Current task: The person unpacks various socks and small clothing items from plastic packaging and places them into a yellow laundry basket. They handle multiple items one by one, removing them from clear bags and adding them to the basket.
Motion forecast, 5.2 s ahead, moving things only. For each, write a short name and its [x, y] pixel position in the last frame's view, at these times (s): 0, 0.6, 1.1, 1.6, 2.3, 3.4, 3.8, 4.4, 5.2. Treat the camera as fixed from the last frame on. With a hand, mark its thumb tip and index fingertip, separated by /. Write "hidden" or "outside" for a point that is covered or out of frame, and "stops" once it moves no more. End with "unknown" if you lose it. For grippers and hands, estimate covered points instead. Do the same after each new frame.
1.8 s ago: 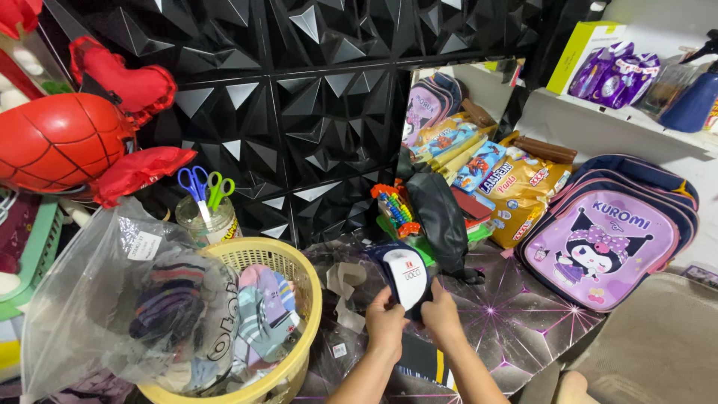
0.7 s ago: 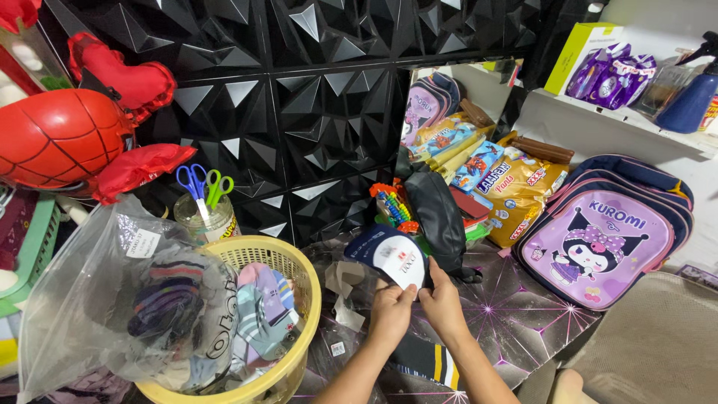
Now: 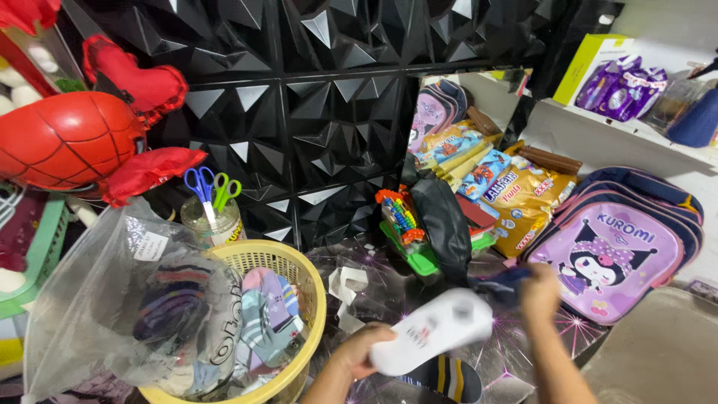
navy blue socks: [503, 287] [398, 275] [284, 304] [249, 228] [148, 297] [143, 312] [142, 318] stops
white cardboard sock insert with logo: [432, 331] [364, 312] [356, 320] [345, 332] stops
dark sock with yellow and white stripes: [447, 377] [447, 377] [447, 377] [447, 377] hidden [418, 371] [413, 359] [382, 328] [375, 378]
clear plastic zip bag of socks: [132, 303] [132, 303] [132, 303] [132, 303] [150, 316] [177, 310] stops
left hand: [389, 332]/[396, 333] [383, 333]/[366, 313] [391, 340]/[381, 321] [81, 302]/[80, 289] [120, 314]/[94, 259] [390, 347]/[393, 327] [388, 357]/[391, 336] [387, 319]/[385, 310] [398, 346]/[389, 326]
right hand: [531, 278]/[526, 264] [417, 267]/[403, 249] [301, 278]/[290, 272] [288, 230]/[271, 219] [191, 297]/[172, 291] [441, 395]/[459, 364] [454, 375]/[448, 362] [403, 329]/[412, 295] [448, 318]/[434, 294]

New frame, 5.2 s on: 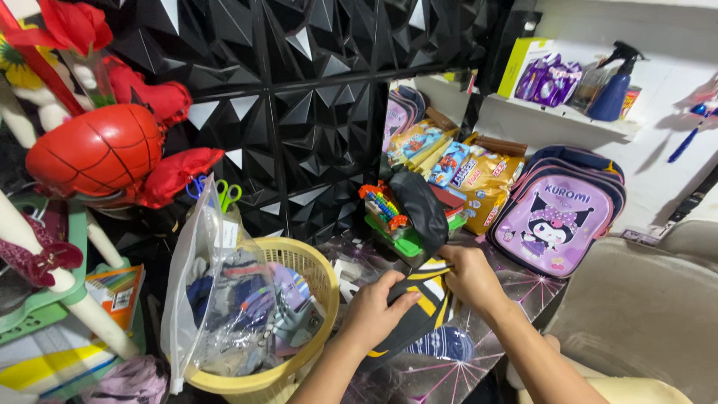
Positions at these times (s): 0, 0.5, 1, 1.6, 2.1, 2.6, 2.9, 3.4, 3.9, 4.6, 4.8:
dark sock with yellow and white stripes: [413, 305] [422, 286] [419, 286] [408, 299] [428, 281] [362, 225] [367, 280] [396, 289] [396, 315] [397, 260] [405, 285]
dark sock with yellow and white stripes: hidden hidden hidden hidden hidden [492, 277] [451, 291] [444, 284] [436, 277] [424, 257] [428, 256]
plain white cardboard sock insert: hidden hidden hidden hidden hidden hidden [376, 299] [398, 316] [397, 320] [395, 275] [405, 290]
left hand: [417, 293]/[405, 281] [409, 271]/[407, 256] [409, 254]/[409, 255] [416, 260]/[420, 271] [430, 272]/[423, 253] [335, 218]/[342, 205] [363, 228]/[382, 215] [393, 249]/[408, 252] [391, 267]/[393, 220] [382, 244]/[394, 243] [389, 259]/[392, 242]
right hand: [450, 271]/[435, 253] [436, 264]/[436, 251] [438, 254]/[433, 235] [437, 270]/[422, 261] [443, 265]/[429, 252] [509, 247]/[500, 241] [454, 279]/[435, 253] [416, 275]/[404, 253] [421, 251]/[419, 248] [416, 254]/[407, 243] [422, 248]/[420, 238]

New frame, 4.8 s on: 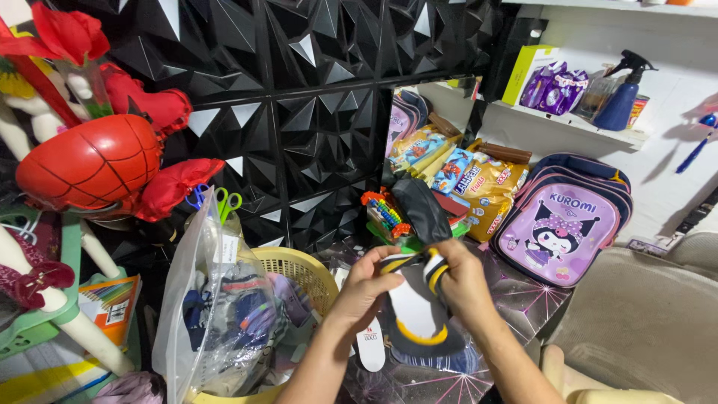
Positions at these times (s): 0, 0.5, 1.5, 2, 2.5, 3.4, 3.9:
dark sock with yellow and white stripes: [413, 303] [418, 305] [388, 262] [518, 258] [444, 264] [353, 270] [370, 277]
dark sock with yellow and white stripes: [436, 273] [445, 289] [460, 305] [536, 267] [469, 270] [361, 277] [373, 281]
plain white cardboard sock insert: [413, 307] [411, 302] [420, 278] [381, 272] [421, 301] hidden hidden
left hand: [397, 275]/[400, 257] [396, 266]/[404, 268] [428, 277]/[430, 277] [372, 267]/[378, 264] [419, 257]/[424, 253] [341, 282]/[348, 250] [350, 280]/[354, 257]
right hand: [430, 264]/[428, 253] [438, 269]/[434, 260] [453, 279]/[445, 274] [536, 241]/[525, 240] [457, 240]/[442, 247] [369, 294]/[364, 254] [383, 254]/[374, 245]

